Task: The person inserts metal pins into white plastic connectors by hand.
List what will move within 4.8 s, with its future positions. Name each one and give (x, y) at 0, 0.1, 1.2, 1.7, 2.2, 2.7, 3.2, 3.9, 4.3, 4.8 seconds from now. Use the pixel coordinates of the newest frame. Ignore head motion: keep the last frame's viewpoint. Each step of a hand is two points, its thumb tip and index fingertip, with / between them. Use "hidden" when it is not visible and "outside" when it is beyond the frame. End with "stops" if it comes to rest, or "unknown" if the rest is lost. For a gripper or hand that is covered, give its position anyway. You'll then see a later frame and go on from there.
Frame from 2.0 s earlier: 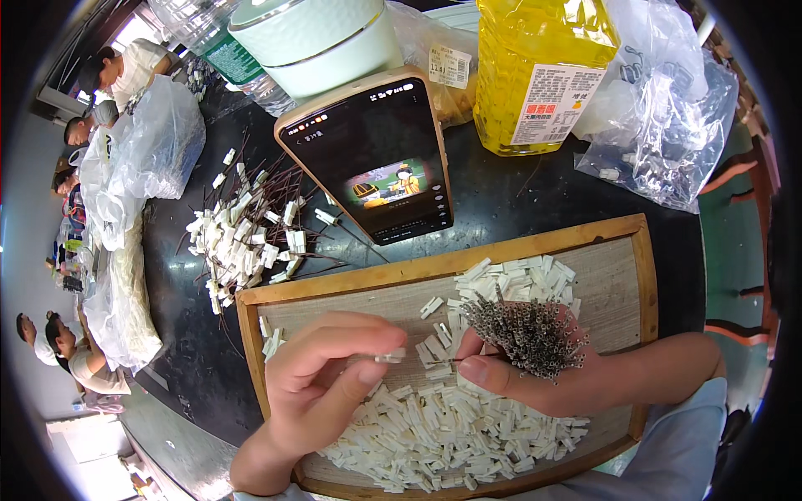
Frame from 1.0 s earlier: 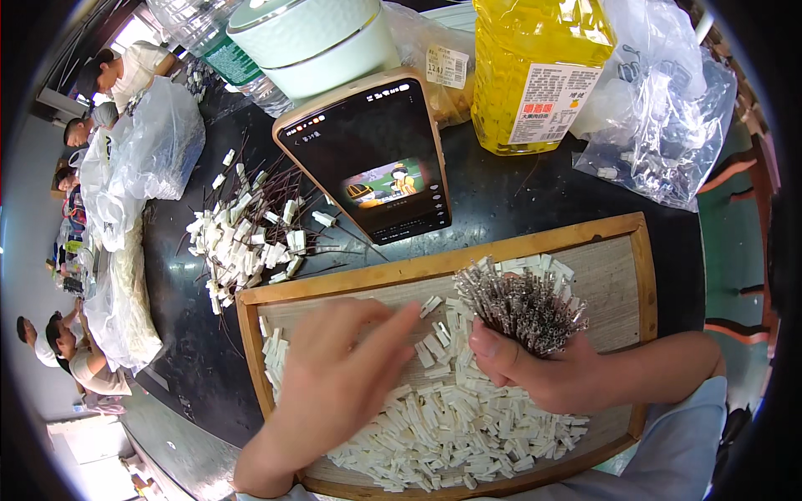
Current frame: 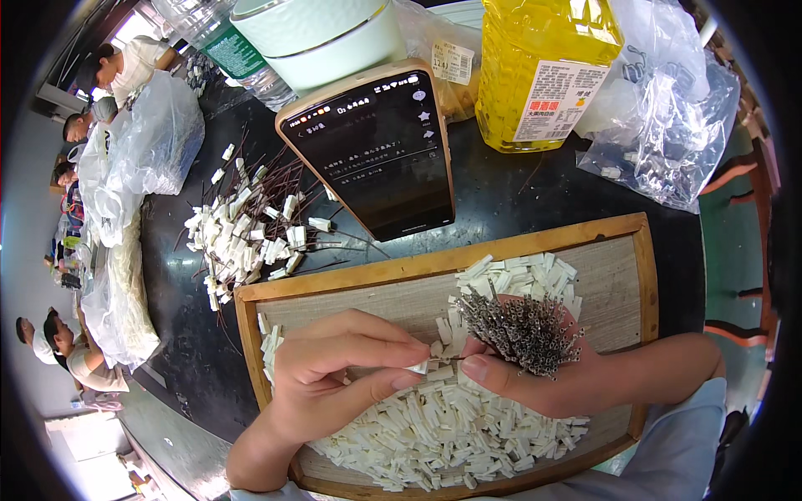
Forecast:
bundle of brown wires with metal pins: (524, 332) (520, 340) (512, 328) (519, 335) (510, 341) (515, 316) (520, 313) (525, 327) (510, 345) (521, 312)
white plastic connector: (416, 367) (439, 376) hidden hidden hidden hidden hidden hidden hidden hidden
white plastic connector: hidden hidden hidden (414, 369) (431, 372) hidden hidden hidden hidden hidden
left hand: (411, 381)/(415, 361) (420, 387)/(428, 370) (362, 339)/(369, 320) (395, 377)/(404, 351) (431, 385)/(437, 358) (268, 293)/(252, 273) (412, 361)/(416, 337) (411, 374)/(429, 335) (429, 390)/(454, 366) (264, 307)/(266, 274)
right hand: (470, 381)/(460, 357) (469, 386)/(459, 362) (465, 378)/(457, 362) (465, 383)/(456, 361) (465, 394)/(452, 361) (465, 359)/(454, 343) (472, 356)/(464, 353) (474, 378)/(472, 372) (469, 393)/(457, 371) (471, 355)/(473, 359)

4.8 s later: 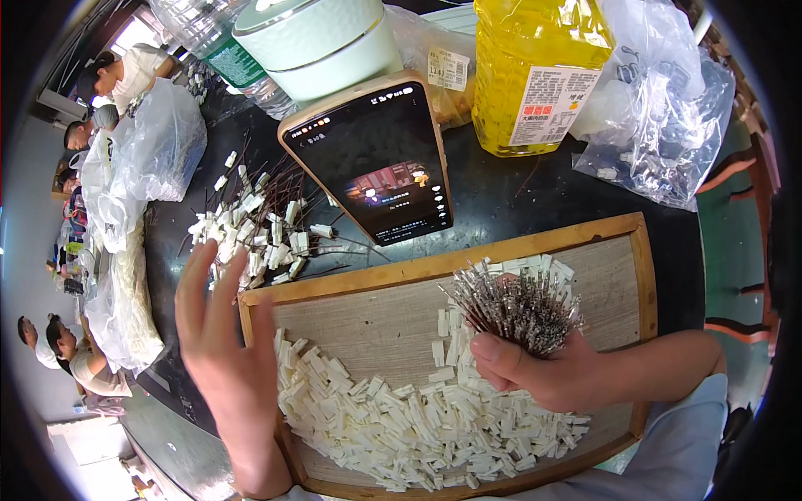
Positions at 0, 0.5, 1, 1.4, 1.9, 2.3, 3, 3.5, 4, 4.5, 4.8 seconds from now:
bundle of brown wires with metal pins: (519, 311) (524, 315) (526, 327) (508, 347) (507, 357) (516, 317) (530, 323) (535, 316) (522, 339) (516, 313) (516, 312)
white plastic connector: hidden (419, 344) (412, 361) (442, 382) (431, 380) (256, 273) hidden hidden hidden hidden hidden
white plastic connector: hidden hidden hidden hidden hidden hidden (408, 363) (424, 378) hidden hidden hidden
left hand: (268, 310)/(271, 278) (408, 364)/(416, 338) (399, 376)/(412, 344) (418, 384)/(429, 377) (424, 387)/(426, 363) (259, 295)/(242, 279) (409, 382)/(402, 344) (413, 383)/(418, 365) (427, 391)/(435, 371) (332, 332)/(326, 300) (432, 399)/(455, 381)
right hand: (471, 353)/(473, 358) (472, 359)/(469, 353) (467, 375)/(464, 365) (467, 393)/(452, 366) (471, 393)/(457, 379) (466, 358)/(466, 357) (471, 360)/(463, 347) (474, 359)/(470, 356) (467, 381)/(460, 364) (472, 345)/(460, 330) (474, 349)/(463, 341)

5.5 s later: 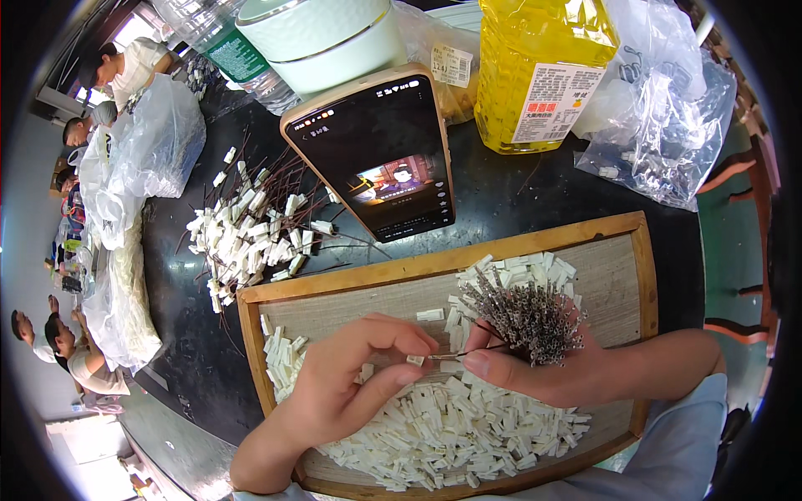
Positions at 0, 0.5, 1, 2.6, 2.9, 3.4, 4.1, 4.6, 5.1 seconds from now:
bundle of brown wires with metal pins: (533, 322) (524, 339) (521, 332) (519, 348) (524, 314) (523, 323) (530, 338) (526, 328) (531, 318)
white plastic connector: hidden hidden hidden hidden hidden (395, 326) (418, 370) hidden hidden
left hand: (414, 367)/(417, 351) (416, 378)/(424, 351) (311, 335)/(310, 328) (426, 384)/(436, 360) (290, 302)/(277, 278) (389, 344)/(390, 325) (414, 378)/(430, 347) (346, 344)/(351, 313) (426, 383)/(445, 360)
right hand: (473, 365)/(472, 361) (469, 384)/(463, 360) (468, 371)/(456, 349) (473, 379)/(463, 358) (472, 352)/(462, 331) (471, 361)/(469, 350) (472, 375)/(465, 358) (473, 365)/(459, 348) (476, 352)/(471, 349)

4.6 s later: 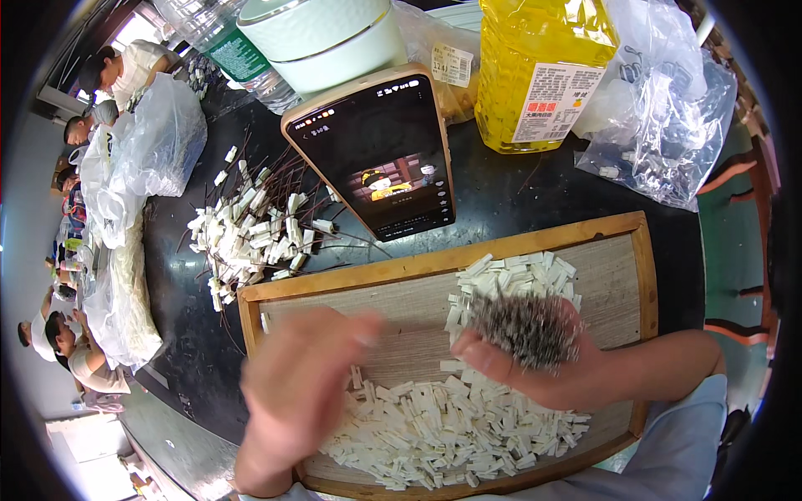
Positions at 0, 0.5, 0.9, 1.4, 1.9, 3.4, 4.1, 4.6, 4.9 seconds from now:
bundle of brown wires with metal pins: (524, 329) (529, 319) (536, 331) (535, 344) (537, 345) (526, 311) (526, 320) (516, 338) (503, 357)
white plastic connector: hidden hidden hidden hidden hidden hidden (403, 343) (429, 364) (440, 376)
left hand: (343, 346)/(347, 315) (424, 385)/(443, 361) (398, 366)/(399, 343) (424, 384)/(427, 351) (424, 384)/(423, 350) (420, 364)/(438, 330) (407, 365)/(403, 331) (423, 379)/(438, 352) (427, 387)/(444, 366)
right hand: (471, 367)/(456, 350) (474, 354)/(469, 350) (469, 368)/(465, 357) (468, 385)/(463, 363) (467, 384)/(462, 362) (479, 343)/(461, 332) (470, 364)/(469, 360) (468, 380)/(461, 368) (466, 389)/(457, 375)

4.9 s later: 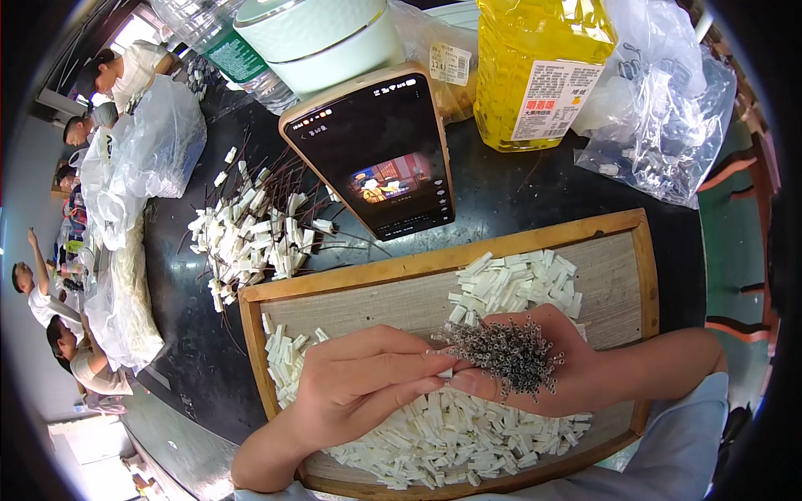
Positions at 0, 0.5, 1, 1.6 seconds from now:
bundle of brown wires with metal pins: (505, 353) (532, 324) (533, 298) (542, 322)
white plastic connector: (442, 372) (401, 363) hidden hidden
left hand: (429, 383)/(447, 362) (401, 373)/(394, 339) (419, 354)/(433, 317) (417, 354)/(425, 327)
right hand: (468, 385)/(460, 371) (470, 362)/(472, 356) (481, 340)/(476, 333) (473, 356)/(470, 353)

